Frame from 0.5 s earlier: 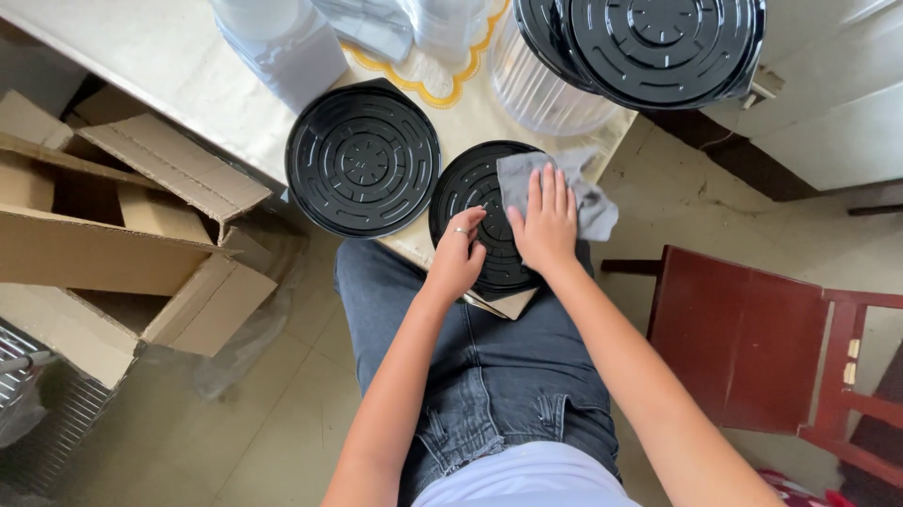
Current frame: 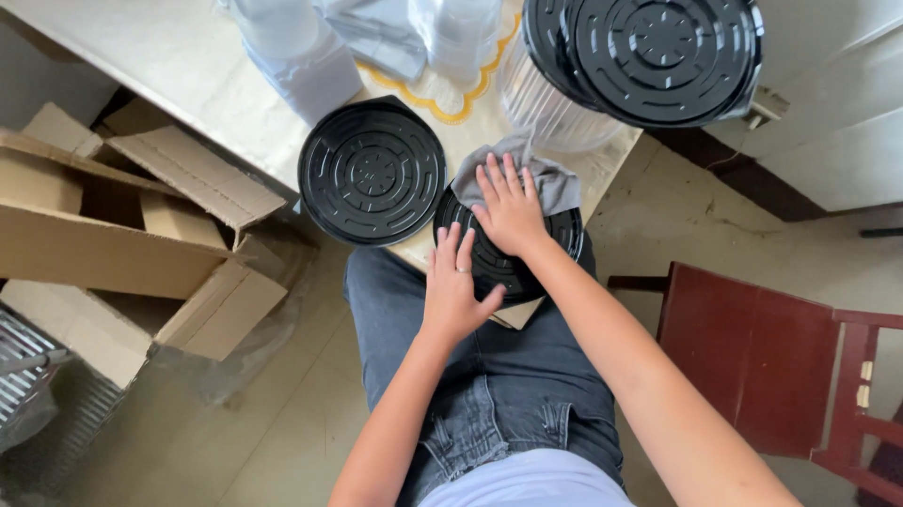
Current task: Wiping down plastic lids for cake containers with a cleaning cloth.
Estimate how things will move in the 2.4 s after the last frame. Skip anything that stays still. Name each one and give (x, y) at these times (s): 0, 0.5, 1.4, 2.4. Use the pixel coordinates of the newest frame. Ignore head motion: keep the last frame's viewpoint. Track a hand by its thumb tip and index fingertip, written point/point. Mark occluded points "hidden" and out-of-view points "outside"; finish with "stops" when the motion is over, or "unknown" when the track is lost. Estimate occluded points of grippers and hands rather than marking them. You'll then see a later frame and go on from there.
gray cleaning cloth: (516, 179) (493, 204) (508, 204) (560, 197)
left hand: (488, 276)/(477, 230) (503, 308)/(454, 233) stops
right hand: (475, 208)/(481, 168) (461, 245)/(452, 213) (460, 237)/(465, 195) (504, 198)/(539, 164)

